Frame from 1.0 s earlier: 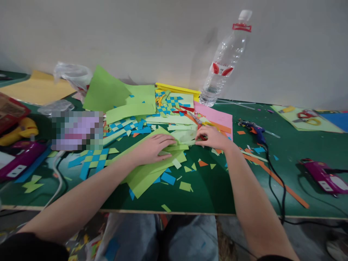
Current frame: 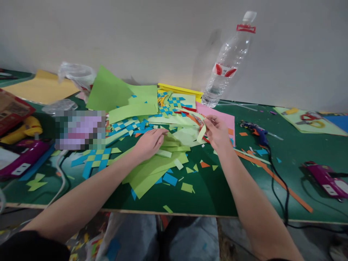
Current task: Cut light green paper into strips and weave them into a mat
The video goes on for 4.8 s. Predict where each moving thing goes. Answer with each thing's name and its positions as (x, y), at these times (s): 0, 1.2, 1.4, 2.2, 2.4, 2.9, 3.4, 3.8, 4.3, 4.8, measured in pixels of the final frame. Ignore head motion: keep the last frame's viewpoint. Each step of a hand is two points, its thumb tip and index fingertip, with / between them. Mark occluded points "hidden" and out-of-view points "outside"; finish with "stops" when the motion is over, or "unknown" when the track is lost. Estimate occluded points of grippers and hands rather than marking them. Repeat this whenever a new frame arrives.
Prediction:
pale green paper strip: (201, 131) (174, 147) (172, 131) (171, 134) (173, 133) (172, 132) (170, 138) (170, 138) (172, 135) (173, 136)
left hand: (163, 136)/(168, 133) (164, 140)/(172, 131) (166, 141)/(171, 131) (160, 130)/(162, 120) (159, 129)/(161, 121) (161, 127)/(166, 128) (170, 137)/(166, 135) (167, 135)/(164, 135) (167, 133)/(164, 135) (166, 132)/(164, 134)
right hand: (204, 119)/(206, 119) (176, 148)/(173, 143) (176, 144)/(177, 143) (178, 141)/(178, 134) (177, 141)/(178, 134) (177, 141)/(178, 144) (176, 146)/(177, 148) (177, 144)/(178, 146) (181, 136)/(182, 139) (181, 136)/(182, 135)

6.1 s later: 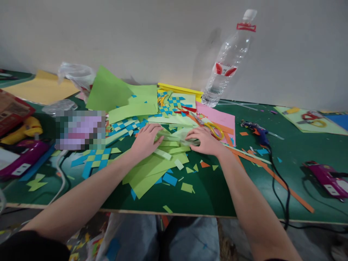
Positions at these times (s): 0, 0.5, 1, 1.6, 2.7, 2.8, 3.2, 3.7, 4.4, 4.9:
pale green paper strip: hidden hidden (186, 139) (209, 121) (201, 132) (201, 130) (192, 134) (193, 118) (200, 119) (198, 119)
left hand: (163, 137)/(164, 131) (172, 149)/(175, 140) (172, 151)/(177, 139) (173, 153)/(177, 139) (173, 151)/(177, 139) (173, 151)/(177, 139) (172, 149)/(177, 139) (154, 123)/(157, 122) stops
right hand: (191, 146)/(186, 142) (191, 146)/(188, 145) (191, 143)/(189, 141) (202, 123)/(207, 123) (198, 124)/(197, 121) (199, 124)/(196, 121) (194, 126)/(194, 118) (201, 121)/(204, 115) (205, 123)/(208, 118) (204, 124)/(209, 117)

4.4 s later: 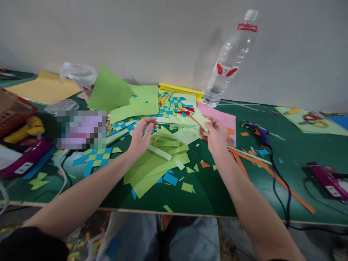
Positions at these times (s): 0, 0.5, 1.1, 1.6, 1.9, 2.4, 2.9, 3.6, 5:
pale green paper strip: (167, 144) (167, 144) (167, 144) (167, 144) (167, 144) (167, 144) (167, 144) (168, 133) (153, 120)
pale green paper strip: (200, 119) (199, 119) (177, 128) (174, 134) (175, 134) (204, 117) (196, 119) stops
left hand: (154, 122)/(156, 122) (154, 123)/(157, 122) (166, 133)/(165, 124) (162, 130)/(162, 130) (162, 130)/(162, 130) (163, 133)/(164, 131) (166, 140)/(168, 140) (167, 138)/(167, 124) (151, 122)/(152, 121)
right hand: (205, 123)/(208, 119) (204, 124)/(209, 117) (186, 133)/(187, 123) (182, 135)/(183, 130) (184, 133)/(186, 131) (209, 123)/(212, 120) (183, 137)/(180, 134) (180, 139)/(176, 140) (176, 141)/(176, 138)

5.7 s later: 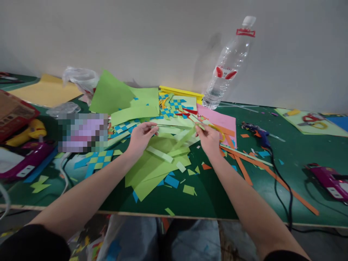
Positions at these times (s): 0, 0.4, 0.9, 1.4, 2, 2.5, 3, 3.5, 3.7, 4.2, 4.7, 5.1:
pale green paper strip: (163, 134) (172, 144) (173, 145) (172, 142) (169, 135) (170, 136) (171, 134) (164, 157) (164, 158) (167, 152) (168, 158) (167, 160)
lime green paper strip: (184, 139) (208, 122) (204, 125) (187, 135) (176, 150) (175, 151) (185, 141) (172, 145) (173, 146) (173, 140) (172, 143) (172, 144)
left hand: (158, 128)/(157, 126) (166, 135)/(166, 135) (166, 136)/(165, 137) (166, 134)/(164, 135) (161, 130)/(160, 131) (161, 129)/(160, 129) (161, 130)/(162, 128) (170, 138)/(171, 143) (173, 144)/(171, 144) (172, 143)/(174, 135) (174, 145)/(175, 140) (174, 147)/(175, 143)
right hand: (196, 126)/(194, 125) (201, 123)/(202, 125) (198, 125)/(197, 129) (187, 133)/(188, 139) (186, 138)/(178, 138) (178, 145)/(179, 133) (184, 134)/(185, 131) (176, 149)/(175, 144) (175, 149)/(174, 144) (176, 143)/(177, 145) (174, 146)/(175, 148) (175, 146)/(175, 147)

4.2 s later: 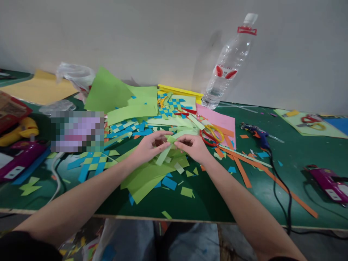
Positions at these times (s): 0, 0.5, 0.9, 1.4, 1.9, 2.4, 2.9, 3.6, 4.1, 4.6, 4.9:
pale green paper strip: (164, 153) (166, 159) (164, 161) (161, 160) (155, 147) (150, 141) (151, 142) (146, 140) (157, 155) (160, 161) (162, 160)
lime green paper strip: (171, 141) (170, 144) (170, 144) (170, 141) (170, 137) (163, 124) (166, 126) (159, 122) (179, 147) (183, 159) (183, 158)
pale green paper strip: (158, 156) (158, 156) (158, 156) (158, 156) (158, 156) (160, 156) (158, 156) (180, 143) (212, 118) (189, 135) (188, 136)
left hand: (170, 143)/(172, 135) (172, 146)/(173, 140) (172, 148)/(173, 143) (172, 144)/(166, 148) (163, 130)/(159, 135) (152, 124)/(152, 127) (153, 125)/(153, 129) (147, 122)/(147, 127) (168, 138)/(164, 142) (171, 148)/(168, 150) (170, 148)/(168, 149)
right hand: (174, 143)/(175, 145) (172, 147)/(173, 149) (174, 147)/(173, 148) (173, 146)/(173, 148) (179, 136)/(181, 144) (165, 164)/(169, 157) (169, 160)/(168, 156) (191, 131)/(187, 129) (203, 123)/(198, 122) (195, 127)/(191, 123) (194, 127)/(191, 123)

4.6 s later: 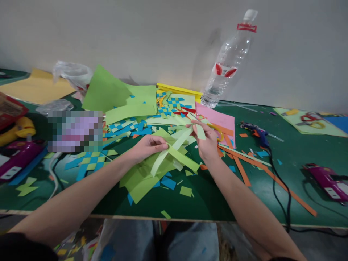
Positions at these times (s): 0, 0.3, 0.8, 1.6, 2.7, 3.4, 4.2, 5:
pale green paper strip: (159, 161) (160, 160) (160, 159) (158, 159) (160, 159) (159, 159) (159, 154) (158, 153)
lime green paper strip: (182, 158) (182, 157) (182, 157) (179, 155) (181, 158) (179, 154) (175, 145) (172, 140)
pale green paper strip: (188, 134) (187, 135) (188, 135) (186, 138) (180, 142) (183, 137) (167, 152) (164, 153)
left hand: (169, 147)/(167, 150) (169, 148)/(166, 148) (170, 146)/(167, 148) (172, 146)/(168, 149) (171, 146)/(168, 150) (172, 145)/(167, 149) (169, 142)/(166, 143) (167, 137)/(163, 141)
right hand: (194, 126)/(190, 122) (193, 126)/(190, 122) (196, 126)/(191, 122) (194, 127)/(192, 128) (189, 132)/(182, 126) (190, 128)/(186, 124) (176, 142)/(166, 134) (173, 143)/(168, 137)

